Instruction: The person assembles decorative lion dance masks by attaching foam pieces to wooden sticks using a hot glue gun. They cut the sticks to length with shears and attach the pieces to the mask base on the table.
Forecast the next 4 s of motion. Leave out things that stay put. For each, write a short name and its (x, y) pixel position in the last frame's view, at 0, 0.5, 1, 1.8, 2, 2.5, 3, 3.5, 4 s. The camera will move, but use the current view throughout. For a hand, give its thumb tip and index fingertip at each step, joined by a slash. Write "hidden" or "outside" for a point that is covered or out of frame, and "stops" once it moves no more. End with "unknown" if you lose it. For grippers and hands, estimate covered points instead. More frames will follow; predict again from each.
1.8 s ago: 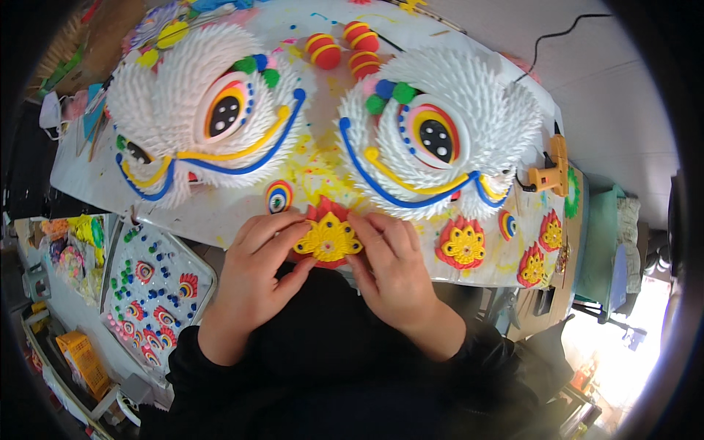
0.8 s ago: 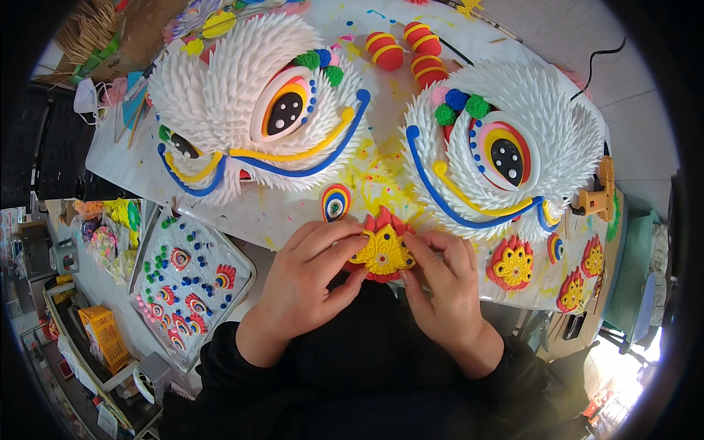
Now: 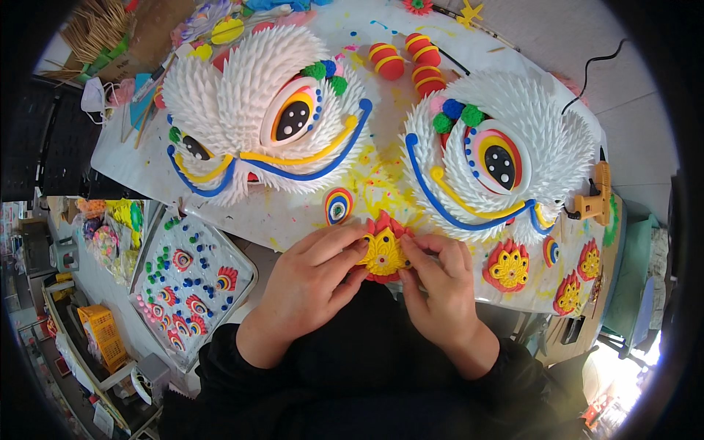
red and yellow flame-shaped foam piece: (383, 250) (382, 251) (386, 244) (425, 256) (435, 258) (442, 265) stops
multicolored teardrop foam piece: (338, 207) (338, 207) (338, 207) hidden hidden hidden (172, 185) (178, 140) (178, 140)
left hand: (359, 274)/(361, 249) (348, 285)/(355, 263) (350, 278)/(367, 259) (347, 235)/(348, 204) (353, 235)/(354, 213) (341, 261)/(348, 242) (185, 189)/(173, 172) (154, 104)/(153, 100) (129, 41)/(129, 43)
right hand: (410, 272)/(408, 239) (410, 292)/(402, 267) (405, 287)/(392, 259) (425, 290)/(426, 262) (436, 306)/(443, 279) (409, 327)/(407, 301) (395, 316)/(386, 293) (369, 327)/(364, 317) (361, 322)/(353, 305)

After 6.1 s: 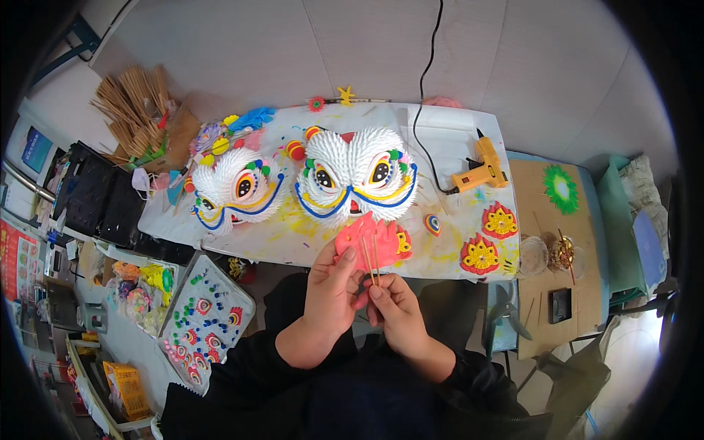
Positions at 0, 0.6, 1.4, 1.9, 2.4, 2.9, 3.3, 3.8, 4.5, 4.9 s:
red and yellow flame-shaped foam piece: (364, 242) (380, 232) (350, 211) (346, 218) (345, 220) (351, 225) (352, 226) (271, 237) (304, 237) (304, 237)
pair of wooden sticks: (372, 264) (382, 251) (366, 254) (356, 244) (353, 246) (357, 252) (357, 252) (399, 276) (383, 294) (383, 293)
left hand: (348, 251)/(351, 230) (367, 235)/(376, 219) (342, 215)/(345, 200) (339, 223)/(343, 209) (338, 226)/(340, 213) (346, 230)/(348, 215) (346, 232)/(349, 217) (264, 249)/(265, 232) (361, 299)/(366, 277) (381, 290)/(389, 289)
right hand: (373, 289)/(366, 289) (382, 269)/(378, 271) (386, 257)/(369, 250) (368, 263)/(357, 261) (362, 266)/(353, 266) (365, 263)/(350, 263) (362, 265)/(348, 265) (398, 294)/(384, 284) (375, 307)/(366, 303) (380, 309)/(368, 306)

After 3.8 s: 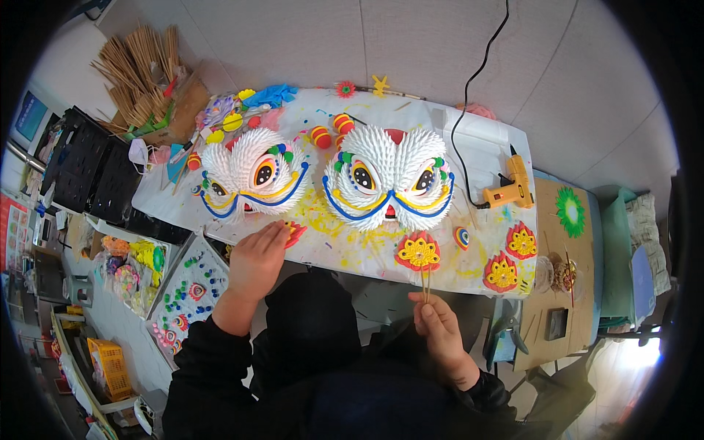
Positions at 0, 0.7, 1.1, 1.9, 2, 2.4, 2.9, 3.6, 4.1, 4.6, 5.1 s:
red and yellow flame-shaped foam piece: (290, 233) (327, 236) stops
pair of wooden sticks: (426, 288) (410, 307) (410, 305) (397, 297) (392, 298) (400, 294) (409, 305) (408, 301) (410, 302) (427, 307) (415, 328)
left hand: (281, 246)/(284, 227) (392, 313)/(398, 290) (410, 303)/(416, 301) (396, 296)/(402, 296) (394, 290)/(400, 289) (399, 295)/(404, 297) (407, 308)/(405, 311) (406, 304)/(403, 307) (407, 306)/(408, 309) (424, 311)/(413, 318) (407, 336)/(409, 331)
right hand: (424, 307)/(409, 295) (402, 320)/(391, 315) (405, 321)/(392, 317) (391, 327)/(377, 324) (407, 331)/(401, 323) (485, 351)/(521, 338) (516, 341)/(527, 337) (522, 332)/(525, 331) (533, 337)/(533, 336) (455, 332)/(458, 331) (425, 328)/(428, 327)

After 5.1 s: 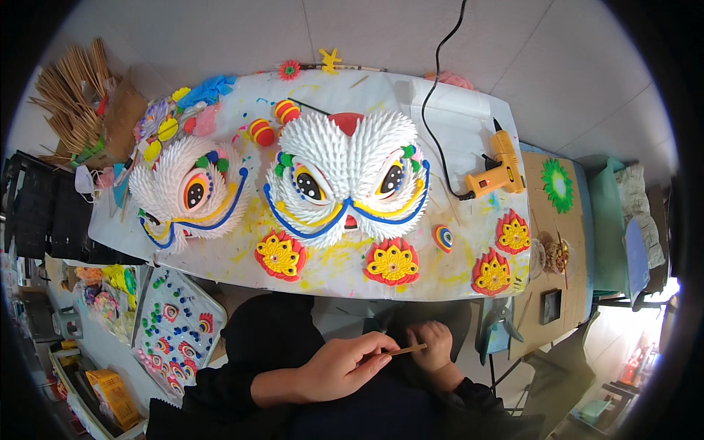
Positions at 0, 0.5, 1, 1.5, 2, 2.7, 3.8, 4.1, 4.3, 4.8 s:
pair of wooden sticks: (396, 352) (360, 332) (360, 332) (368, 331) (380, 332) (388, 337) (425, 336) (412, 345) (403, 350) (380, 364)
left hand: (388, 362)/(390, 355) (359, 334)/(368, 328) (360, 333)/(365, 330) (368, 338)/(376, 333) (374, 344)/(379, 339) (379, 350)/(383, 347) (410, 347)/(413, 342) (436, 373)/(438, 341) (413, 358)/(403, 352) (378, 381)/(374, 375)
right hand: (409, 331)/(413, 330) (410, 329)/(413, 328) (408, 329)/(411, 327) (408, 328)/(411, 328) (410, 328)/(413, 327) (414, 326)/(417, 326) (416, 321)/(421, 309) (415, 318)/(421, 303) (414, 323)/(418, 305) (524, 322)/(517, 298)

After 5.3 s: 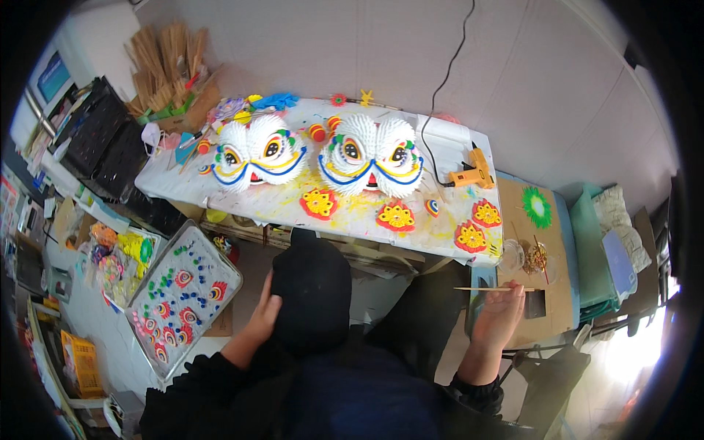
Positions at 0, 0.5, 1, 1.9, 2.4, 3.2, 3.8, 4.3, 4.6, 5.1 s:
multicolored teardrop foam piece: (432, 207) (432, 207) (432, 207) (432, 207) (432, 207) (432, 207) (432, 207) (433, 206) (455, 206) (455, 201)
pair of wooden sticks: (493, 289) (461, 268) (397, 267) hidden hidden hidden hidden hidden hidden hidden
bunch of wooden sticks: hidden hidden hidden hidden hidden (173, 106) (416, 257) (453, 257) (458, 258) (433, 218)
left hand: (278, 295)/(277, 272) (337, 349)/(344, 340) (386, 275)/(389, 261) (179, 138)/(180, 138) (186, 107)/(183, 111) (139, 94)/(150, 93) (396, 248)/(402, 240) (423, 230)/(431, 216) (448, 211)/(455, 200) (409, 234)/(411, 233)
right hand: (523, 288)/(515, 285) (493, 258)/(484, 260) (410, 261)/(410, 260) (380, 289)/(379, 289) (354, 289)/(353, 290) (356, 267)/(350, 274) (415, 264)/(404, 271) (454, 247)/(445, 246) (457, 255)/(447, 250) (432, 215)/(424, 208)

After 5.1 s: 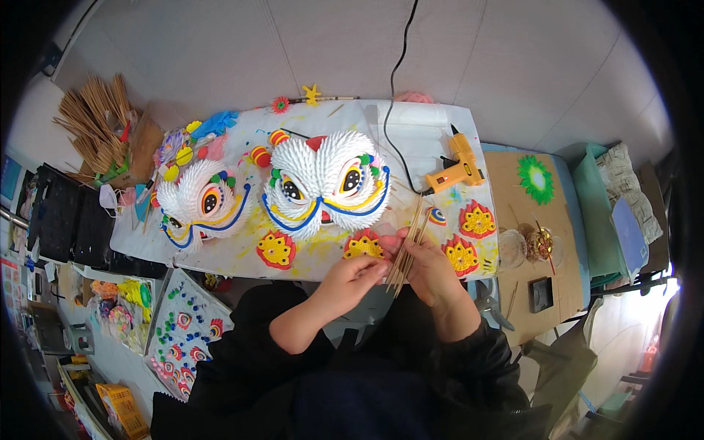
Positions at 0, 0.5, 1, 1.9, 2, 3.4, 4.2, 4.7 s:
pair of wooden sticks: hidden hidden hidden hidden hidden (432, 268) (375, 249) (356, 244)
bunch of wooden sticks: (409, 244) (404, 256) (422, 243) (429, 234) (428, 235) (517, 225) (411, 228) (402, 223)
left hand: (382, 271)/(386, 264) (402, 266)/(406, 274) (421, 260)/(422, 266) (417, 251)/(416, 260) (417, 252)/(417, 260) (422, 266)/(426, 259) (391, 279)/(398, 272) (378, 265)/(386, 258)
right hand: (408, 241)/(398, 233) (403, 247)/(387, 238) (424, 235)/(403, 228) (435, 228)/(420, 221) (431, 230)/(415, 224) (518, 219)/(506, 215) (404, 220)/(412, 219) (399, 261)/(395, 257)

